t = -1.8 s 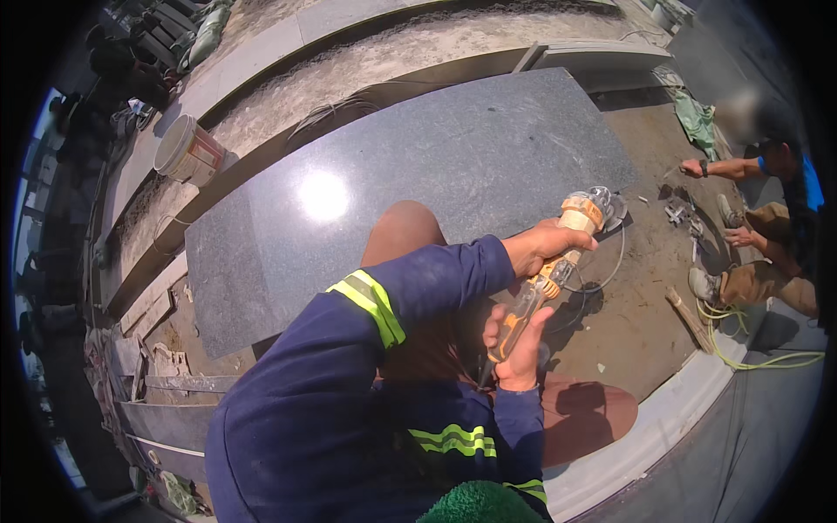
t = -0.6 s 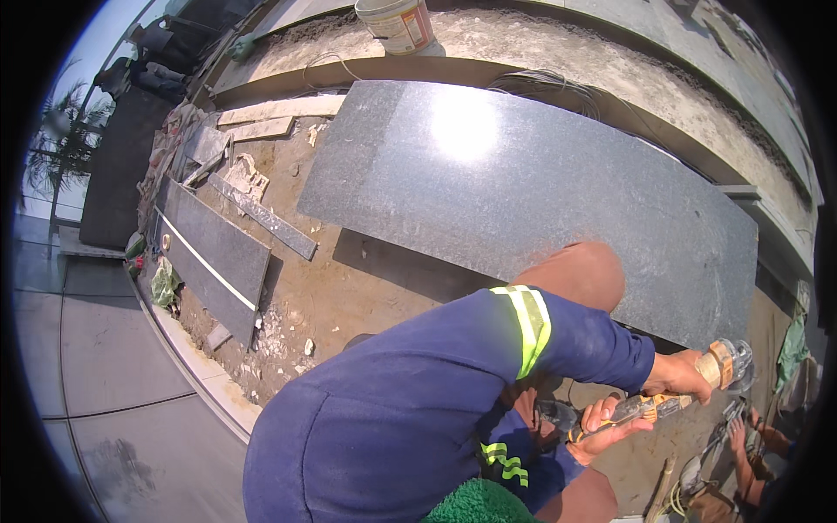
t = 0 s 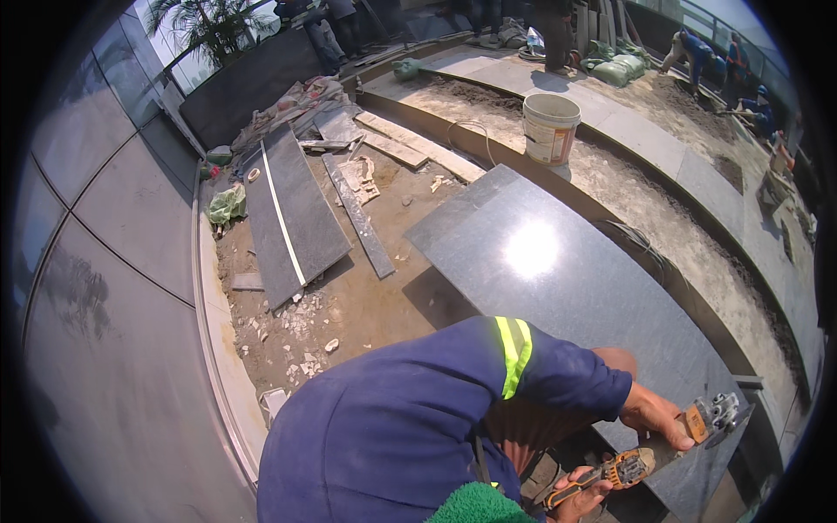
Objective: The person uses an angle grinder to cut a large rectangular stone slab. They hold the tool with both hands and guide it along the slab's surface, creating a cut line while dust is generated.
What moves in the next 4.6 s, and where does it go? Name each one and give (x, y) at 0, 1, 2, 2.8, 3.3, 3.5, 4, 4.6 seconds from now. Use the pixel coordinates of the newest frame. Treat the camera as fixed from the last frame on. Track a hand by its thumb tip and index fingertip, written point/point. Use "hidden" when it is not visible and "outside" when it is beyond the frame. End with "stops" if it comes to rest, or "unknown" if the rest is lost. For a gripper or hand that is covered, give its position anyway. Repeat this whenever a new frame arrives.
orange angle grinder: (643, 459) (644, 453) (646, 443) (654, 441) (639, 450) (640, 448) (630, 449) (633, 452)
left hand: (687, 443)/(684, 443) (686, 434)/(683, 439) (691, 412)/(685, 419) (691, 413)/(688, 422) (680, 408)/(672, 433) (683, 408)/(674, 432) (678, 417)/(665, 436) (676, 429)/(665, 443)
right hand: (619, 481)/(591, 465) (613, 474)/(591, 466) (605, 499)/(643, 459) (667, 456)/(692, 431) outside outside unknown

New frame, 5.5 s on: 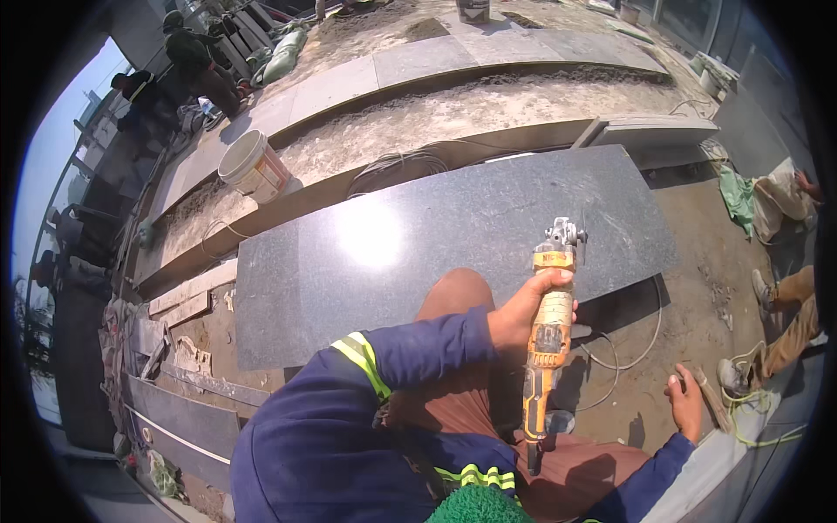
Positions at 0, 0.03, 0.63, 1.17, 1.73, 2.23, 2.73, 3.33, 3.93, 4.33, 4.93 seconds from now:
orange angle grinder: (551, 327) (553, 328) (558, 321) (555, 332) (537, 327) (539, 327) (537, 331) (532, 332) (532, 357) (533, 347) (535, 332)
left hand: (563, 273)/(570, 287) (571, 275)/(576, 287) (572, 268)/(579, 280) (570, 277)/(575, 289) (551, 276)/(556, 290) (554, 276)/(556, 287) (555, 278)/(557, 292) (550, 278)/(552, 292) (567, 279)/(585, 294) (566, 295)/(576, 309) (551, 279)/(552, 296)
right hand: (672, 379)/(678, 366) (671, 381)/(677, 369) (578, 328)/(585, 306) (551, 351)/(571, 313) (541, 365)/(564, 319) (541, 367)/(562, 322) (565, 380)/(573, 336) (657, 371)/(667, 355) (541, 353)/(515, 257) (422, 431)/(249, 351) (644, 393)/(658, 370)

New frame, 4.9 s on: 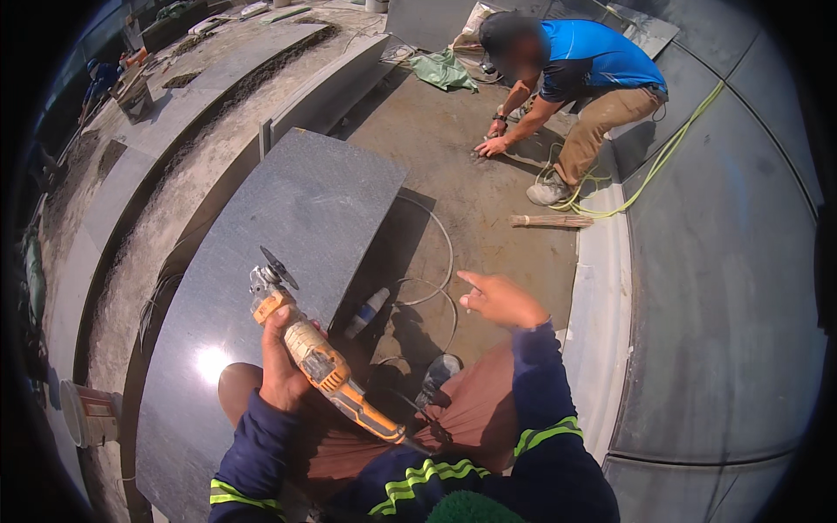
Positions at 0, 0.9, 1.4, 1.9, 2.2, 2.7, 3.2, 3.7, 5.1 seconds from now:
orange angle grinder: (316, 357) (318, 361) (294, 360) (317, 355) stops
left hand: (283, 309)/(302, 316) (284, 309)/(302, 314) (264, 311)/(278, 314) (287, 307)/(304, 312) stops
right hand: (462, 301)/(458, 271) (445, 298)/(437, 268) (577, 446)/(615, 374) unknown

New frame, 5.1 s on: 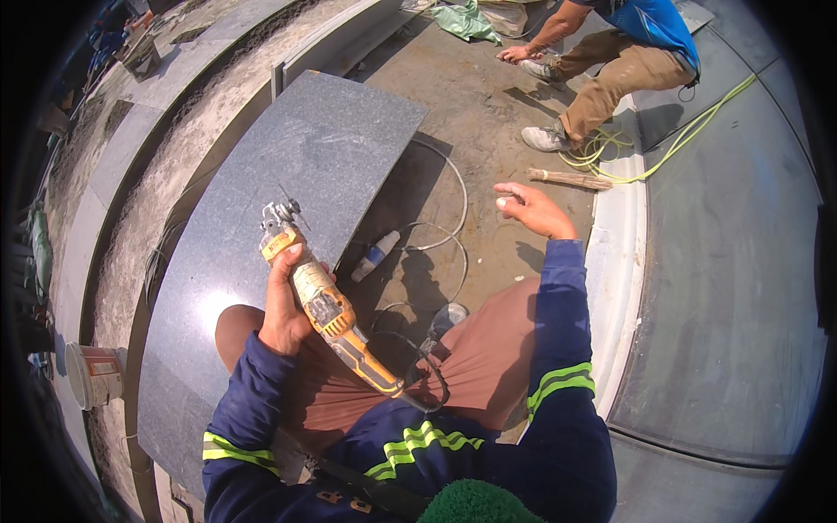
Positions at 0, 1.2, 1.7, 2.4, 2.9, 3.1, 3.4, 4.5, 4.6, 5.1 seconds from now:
orange angle grinder: (324, 302) (323, 298) (329, 296) (350, 290) (314, 280) (306, 282) (301, 295) (380, 240) (398, 236) (413, 194)
left hand: (296, 248)/(310, 254) (300, 247)/(313, 253) (301, 244)/(316, 249) (321, 225)/(334, 231) (288, 227)/(297, 225) (284, 234)/(297, 226) (266, 255)/(287, 223) (397, 198)/(391, 200) (417, 198)/(409, 200) (446, 169)/(434, 164)
right hand: (498, 204)/(496, 189) (495, 206)/(492, 191) (497, 202)/(495, 188) (441, 206)/(435, 191) (328, 324)/(332, 296) (349, 306)/(324, 321) (345, 325)/(312, 320) (353, 310)/(360, 309) (370, 305)/(379, 307) (357, 249)/(386, 240)

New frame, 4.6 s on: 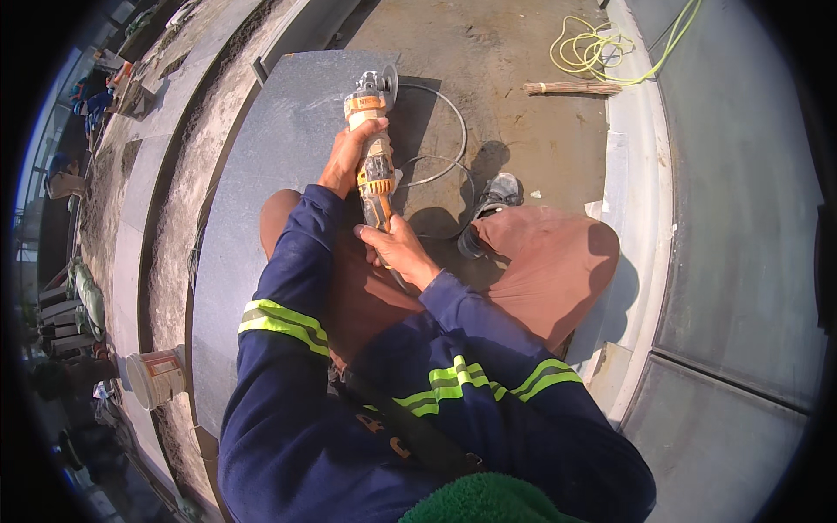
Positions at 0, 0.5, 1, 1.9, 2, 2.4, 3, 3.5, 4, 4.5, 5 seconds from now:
orange angle grinder: (374, 161) (380, 121) (371, 89) (373, 81) stops
left hand: (382, 122)/(383, 129) (401, 89)/(397, 91) (385, 65)/(385, 74) stops
right hand: (360, 229)/(372, 231) (337, 180)/(368, 169) (338, 129)/(363, 125) (343, 112)/(366, 110) (342, 112)/(365, 111) stops

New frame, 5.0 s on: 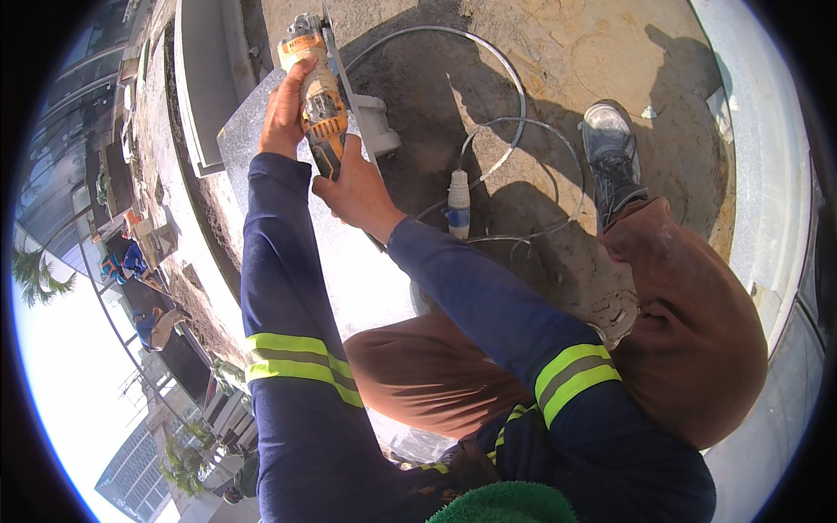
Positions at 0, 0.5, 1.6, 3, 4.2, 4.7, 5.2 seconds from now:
orange angle grinder: (320, 101) (321, 100) (321, 99) (320, 80) (319, 89) (321, 93) (324, 96)
left hand: (311, 59)/(323, 67) (309, 59)/(320, 65) (308, 56)/(319, 64) (309, 37)/(317, 45) (310, 48)/(321, 54) (312, 51)/(322, 57) (312, 54)/(324, 63)
right hand: (324, 181)/(344, 153) (321, 181)/(343, 152) (323, 181)/(347, 147) (314, 151)/(344, 127) (311, 170)/(346, 139) (316, 176)/(348, 145) (319, 153)/(345, 156)

